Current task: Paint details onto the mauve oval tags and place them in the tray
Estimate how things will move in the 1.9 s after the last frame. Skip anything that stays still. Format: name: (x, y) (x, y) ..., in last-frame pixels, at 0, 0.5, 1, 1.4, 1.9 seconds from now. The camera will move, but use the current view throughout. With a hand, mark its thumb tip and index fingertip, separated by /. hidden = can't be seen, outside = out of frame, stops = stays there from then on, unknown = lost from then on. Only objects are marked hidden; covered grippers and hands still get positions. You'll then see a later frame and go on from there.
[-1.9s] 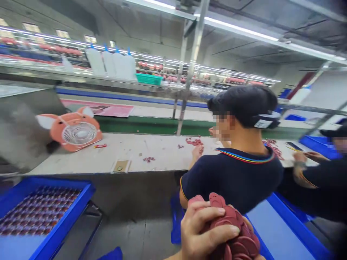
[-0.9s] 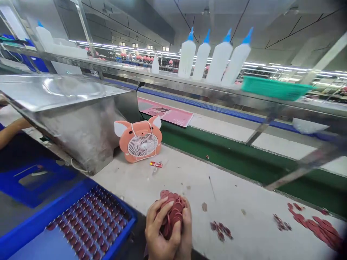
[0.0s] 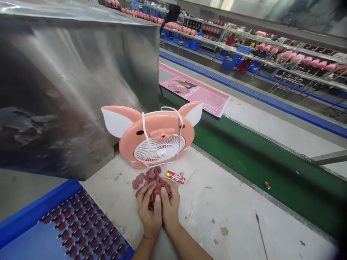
bunch of mauve oval tags: (153, 186) (155, 190) (153, 197) stops
left hand: (156, 195)/(155, 185) (158, 194)/(156, 182) (156, 192)/(153, 178) (130, 205)/(119, 189) (104, 224)/(103, 213)
right hand: (163, 188)/(162, 181) (168, 183)/(169, 178) (173, 187)/(173, 177) (183, 208)/(180, 193) outside/(188, 259)

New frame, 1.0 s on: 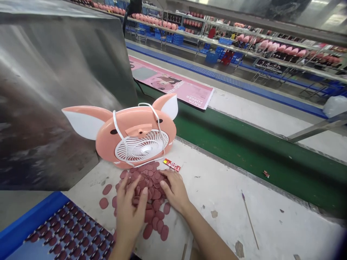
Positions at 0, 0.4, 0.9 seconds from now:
left hand: (142, 189)/(138, 177) (118, 207)/(106, 194) (93, 231)/(92, 220)
right hand: (160, 182)/(160, 173) (169, 200)/(167, 187) outside/(176, 246)

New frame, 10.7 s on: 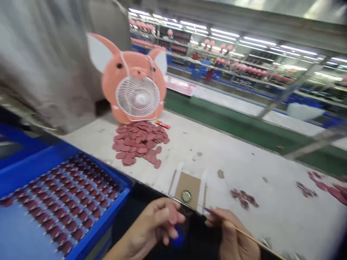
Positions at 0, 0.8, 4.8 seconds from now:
wooden applicator stick with purple tip: (247, 235) (238, 232) (248, 222)
mauve oval tag: (173, 213) (165, 184) (182, 198)
left hand: (173, 209)/(179, 209) (165, 179)/(169, 180) (184, 200)/(186, 194)
right hand: (220, 223)/(208, 213) (209, 204)/(203, 198) (212, 203)/(202, 200)

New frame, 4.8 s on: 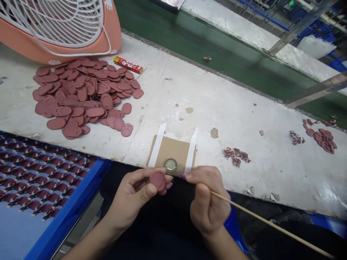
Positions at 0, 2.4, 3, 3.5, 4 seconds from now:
wooden applicator stick with purple tip: (255, 216) (238, 80) (252, 99) (343, 233) (259, 249)
mauve oval tag: (157, 181) hidden hidden (180, 196) (178, 205)
small maroon and white figurine: (207, 58) (241, 69) (236, 96) (222, 176) (191, 198)
right hand: (200, 184)/(185, 181) (232, 76)/(235, 74) (245, 55)/(245, 56) (227, 176)/(222, 166) (193, 212)/(191, 203)

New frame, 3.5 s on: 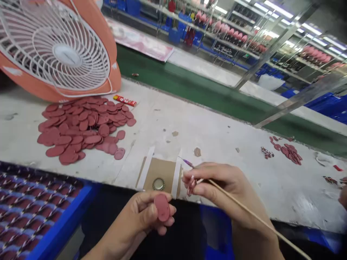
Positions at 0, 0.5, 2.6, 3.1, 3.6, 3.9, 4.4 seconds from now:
wooden applicator stick with purple tip: (247, 210) (214, 238) hidden hidden (218, 242) (215, 242) (218, 233)
mauve oval tag: (162, 207) (161, 217) hidden hidden (171, 205) (172, 207) (170, 213)
small maroon and white figurine: (191, 186) (173, 212) hidden hidden (172, 209) (176, 211) (177, 224)
left hand: (160, 202)/(169, 197) (159, 214)/(169, 223) unknown
right hand: (192, 185)/(187, 177) (172, 220)/(169, 211) unknown

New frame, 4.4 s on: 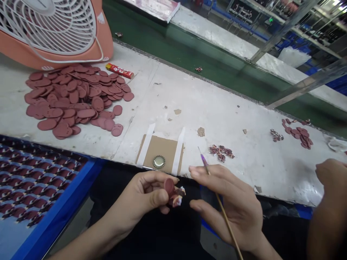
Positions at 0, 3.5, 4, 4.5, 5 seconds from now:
wooden applicator stick with purple tip: (222, 209) hidden hidden hidden (193, 204)
mauve oval tag: (169, 188) outside outside outside hidden
small maroon and white figurine: (177, 198) outside outside outside hidden
left hand: (173, 193)/(177, 184) outside (29, 152)/(19, 136) (63, 138)/(71, 131) (164, 179)/(171, 168)

